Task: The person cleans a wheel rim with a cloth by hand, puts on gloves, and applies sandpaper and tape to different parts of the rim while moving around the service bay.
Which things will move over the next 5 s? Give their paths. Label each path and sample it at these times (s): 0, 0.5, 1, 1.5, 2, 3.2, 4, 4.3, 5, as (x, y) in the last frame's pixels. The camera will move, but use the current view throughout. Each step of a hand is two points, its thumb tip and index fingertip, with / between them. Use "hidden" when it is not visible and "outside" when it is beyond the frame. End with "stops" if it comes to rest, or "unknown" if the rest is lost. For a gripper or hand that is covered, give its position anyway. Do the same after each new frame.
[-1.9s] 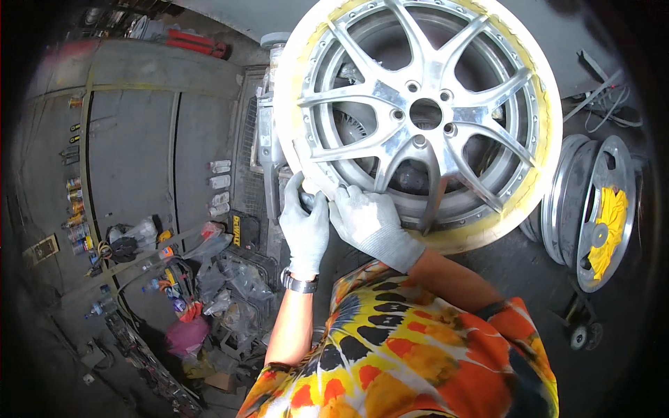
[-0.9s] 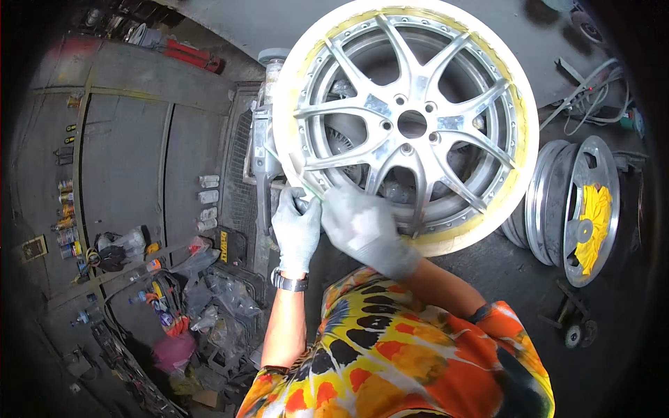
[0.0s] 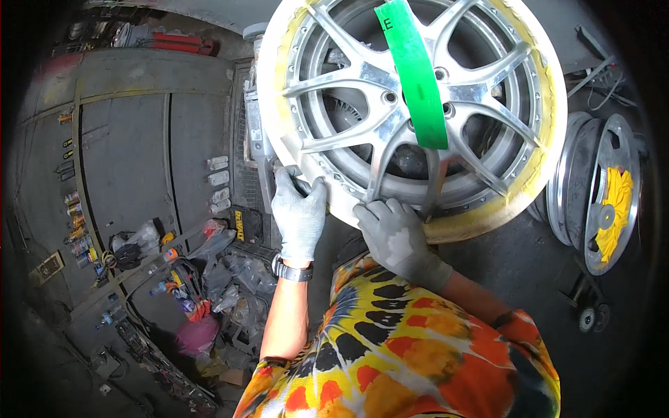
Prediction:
silver alloy wheel rim with taped edge: (416, 104) (416, 104) (416, 104) (401, 104) (416, 95) (403, 106) (416, 99) stops
white sandpaper strip: (326, 185) (325, 186) (295, 190) (278, 205) (274, 222) (314, 189) (320, 185) (320, 185) (328, 191)
left hand: (319, 177)/(301, 170) (314, 169)/(296, 162) (282, 181)/(270, 178) (267, 198)/(257, 197) (267, 216)/(261, 210) (301, 176)/(292, 161) (295, 160)/(280, 144) (297, 153)/(280, 134) (308, 197)/(327, 179)
right hand: (366, 226)/(364, 216) (371, 224)/(365, 212) (367, 237)/(362, 221) (363, 188)/(365, 184) (379, 180)/(373, 166) (371, 234)/(360, 218) (372, 223)/(365, 210) (367, 221)/(365, 211) (363, 224)/(363, 216)

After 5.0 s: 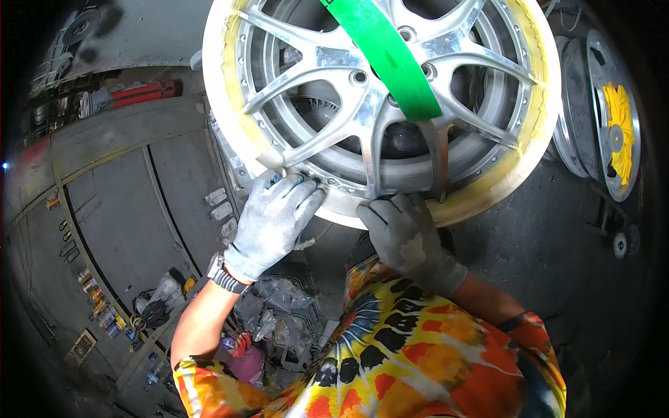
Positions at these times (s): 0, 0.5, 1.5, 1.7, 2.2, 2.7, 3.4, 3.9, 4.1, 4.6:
white sandpaper strip: (326, 200) (327, 196) (331, 196) (337, 199) (346, 203) (346, 202) (345, 205) (340, 201) (338, 199) (344, 202)
left hand: (306, 213)/(321, 188) (307, 212)/(327, 188) (313, 217)/(335, 193) (315, 216)/(338, 193) (324, 221)/(346, 196) (334, 221)/(350, 195) (331, 217)/(346, 193) (336, 228)/(351, 201) (352, 226)/(354, 195) (350, 225)/(349, 195)
right hand: (374, 223)/(371, 215) (363, 223)/(360, 211) (361, 227)/(359, 210) (374, 239)/(369, 214) (385, 240)/(381, 210) (387, 240)/(387, 210) (388, 232)/(384, 213) (379, 231)/(376, 216) (381, 228)/(380, 215) (382, 224)/(381, 217)

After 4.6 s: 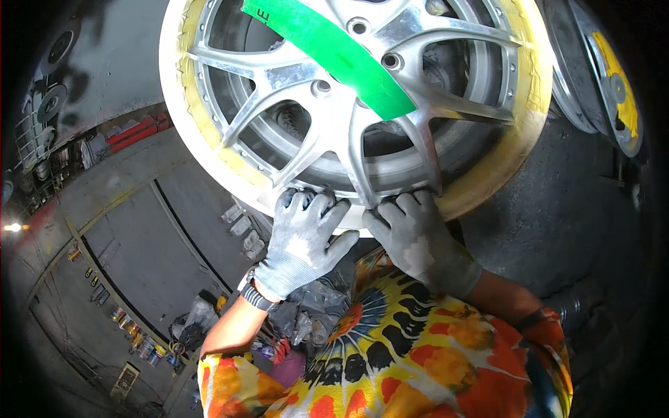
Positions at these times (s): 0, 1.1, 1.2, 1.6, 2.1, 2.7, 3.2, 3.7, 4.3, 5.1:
green-backed sandpaper strip: (337, 50) (337, 50) (337, 50) (337, 50) (337, 50) (337, 50) (302, 56) (299, 217) (312, 212) (326, 212)
white sandpaper strip: (340, 212) (348, 214) (347, 215) (325, 213) (325, 211) (343, 216) (335, 213) hidden hidden hidden
left hand: (350, 234)/(344, 204) (332, 230)/(346, 208) (331, 230)/(349, 207) (293, 221)/(309, 204) (285, 220)/(300, 202) (340, 235)/(338, 211) (352, 240)/(352, 215) (273, 205)/(253, 191) (271, 191)/(251, 170) (329, 231)/(336, 207)
right hand: (383, 227)/(380, 220) (389, 229)/(388, 221) (391, 230)/(388, 221) (392, 230)/(388, 219) (391, 231)/(386, 219) (391, 173)/(391, 154) (366, 94)/(365, 68) (359, 240)/(344, 229) (386, 234)/(371, 224) (391, 233)/(387, 222)

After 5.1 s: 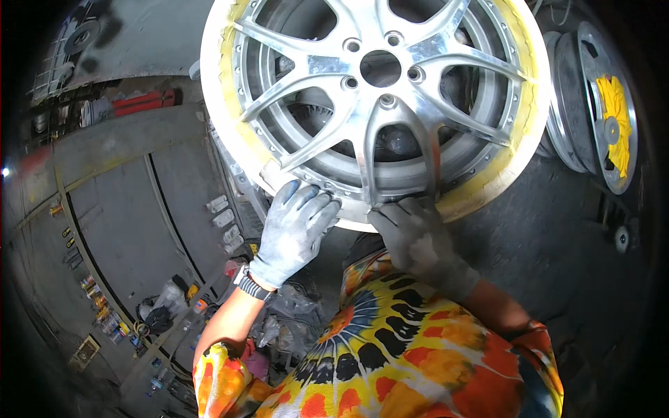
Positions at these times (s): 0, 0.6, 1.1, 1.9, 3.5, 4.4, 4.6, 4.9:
green-backed sandpaper strip: (329, 201) (329, 199) (321, 198) (316, 186) (277, 200) (370, 308) stops
left hand: (326, 222)/(337, 200) (330, 224)/(338, 201) (341, 227)/(345, 202) (307, 197)/(306, 182) (293, 179)/(303, 160) (246, 275)/(238, 255) (277, 308)/(259, 291) (295, 319)/(279, 303)
right hand: (386, 232)/(383, 221) (381, 231)/(376, 221) (366, 228)/(362, 218) (321, 213)/(326, 190) (307, 193)/(309, 154) unknown

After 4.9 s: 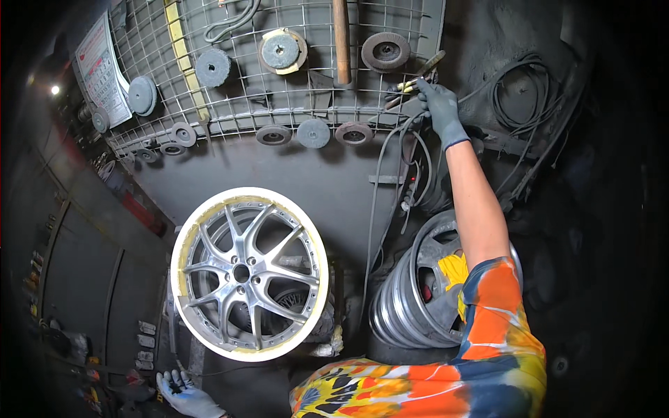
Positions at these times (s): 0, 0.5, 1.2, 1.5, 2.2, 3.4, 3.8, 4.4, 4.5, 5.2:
thin metal tool wrapped in yellow tape: (411, 86) (411, 84) (409, 85) (410, 84) (409, 84) (390, 208) (314, 331) (242, 345) (235, 347) (220, 357)
left hand: (160, 381)/(156, 371) (167, 384)/(164, 374) (174, 393)/(172, 383) (173, 390)/(171, 381) (171, 387)/(170, 378) (236, 341)/(230, 330) (316, 342)/(304, 331) (234, 365)/(246, 359) (224, 367)/(240, 363) (219, 379)/(218, 367)
right hand: (418, 76)/(420, 85) (412, 78)/(414, 87) (413, 77)/(415, 87) (414, 78)/(417, 86) (423, 76)/(425, 80) (391, 182)/(387, 170) (310, 309)/(315, 304) (248, 339)/(242, 338) (240, 349)/(237, 348) (214, 359)/(219, 356)

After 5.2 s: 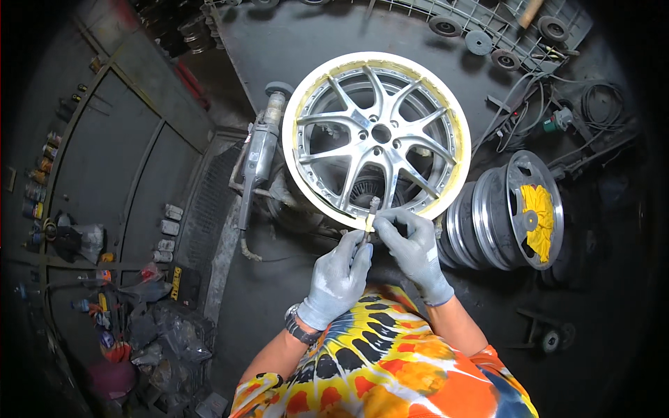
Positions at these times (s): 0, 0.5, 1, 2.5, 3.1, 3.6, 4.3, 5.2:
thin metal tool wrapped in yellow tape: (370, 220) (377, 219) (378, 224) (378, 235) (378, 239) (364, 240) (356, 234) (361, 240)
left hand: (368, 249)/(365, 234) (376, 245)/(383, 242) (377, 249)/(382, 246) (373, 254)/(376, 241) (372, 247)/(375, 232) (352, 228)/(371, 218) (359, 222)/(365, 221) (364, 233)/(367, 232)
right hand: (379, 219)/(374, 218) (387, 217)/(378, 218) (387, 225)/(377, 221) (388, 234)/(383, 232) (387, 231)/(381, 236) (381, 229)/(378, 233) (398, 220)/(398, 221) (427, 214)/(424, 216)

